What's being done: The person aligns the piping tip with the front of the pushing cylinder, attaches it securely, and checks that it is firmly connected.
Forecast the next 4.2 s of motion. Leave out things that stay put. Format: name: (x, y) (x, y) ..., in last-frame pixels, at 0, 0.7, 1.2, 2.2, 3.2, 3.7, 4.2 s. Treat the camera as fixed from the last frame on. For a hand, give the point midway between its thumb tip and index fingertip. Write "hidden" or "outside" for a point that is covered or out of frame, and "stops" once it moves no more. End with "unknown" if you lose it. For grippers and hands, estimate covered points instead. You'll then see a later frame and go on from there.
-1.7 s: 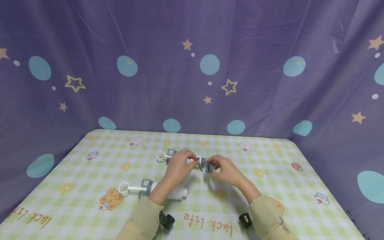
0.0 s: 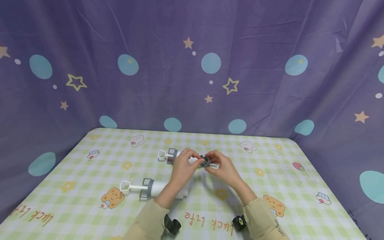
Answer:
white piping cylinder with plunger: (164, 189) (164, 189) (164, 189) (164, 189) (164, 189) (165, 188) (171, 180)
grey screw-on nozzle collar: (206, 161) (206, 160) (206, 159) (203, 165) (204, 175) stops
long metal piping tip: (212, 165) (213, 165) (212, 164) hidden (211, 176) stops
left hand: (198, 160) (200, 161) (201, 162) (185, 169) (173, 191) (173, 191) (178, 182)
right hand: (200, 162) (200, 161) (200, 161) (198, 165) (198, 174) stops

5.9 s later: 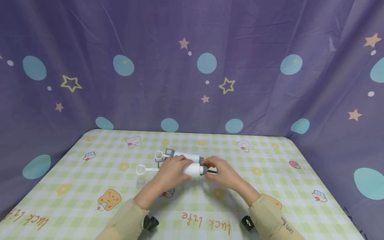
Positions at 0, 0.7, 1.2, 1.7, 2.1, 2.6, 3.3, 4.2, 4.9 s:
white piping cylinder with plunger: (180, 170) (182, 164) stops
grey screw-on nozzle collar: (205, 170) (206, 164) stops
long metal piping tip: (212, 172) (214, 165) (216, 164) stops
left hand: (188, 170) (190, 165) stops
right hand: (198, 170) (200, 164) (202, 161) (202, 159) (203, 159) (203, 159) (202, 162) (204, 160) (202, 162)

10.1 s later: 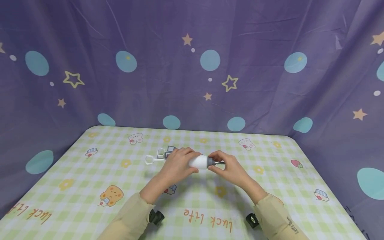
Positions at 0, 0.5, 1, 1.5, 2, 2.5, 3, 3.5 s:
white piping cylinder with plunger: (186, 161) (185, 159) (185, 160) (186, 167) (187, 171) (187, 173) (186, 174) (187, 176)
grey screw-on nozzle collar: (210, 162) (209, 161) (209, 161) (209, 166) (210, 172) (210, 174) (208, 176) (209, 178)
long metal piping tip: (220, 163) (218, 162) (218, 162) (218, 167) (219, 172) (218, 174) (216, 175) (217, 177)
left hand: (195, 163) (195, 161) (194, 162) (195, 168) (196, 174) (196, 175) (195, 176) (195, 178)
right hand: (204, 162) (203, 161) (203, 161) (203, 166) (204, 173) (203, 175) stops

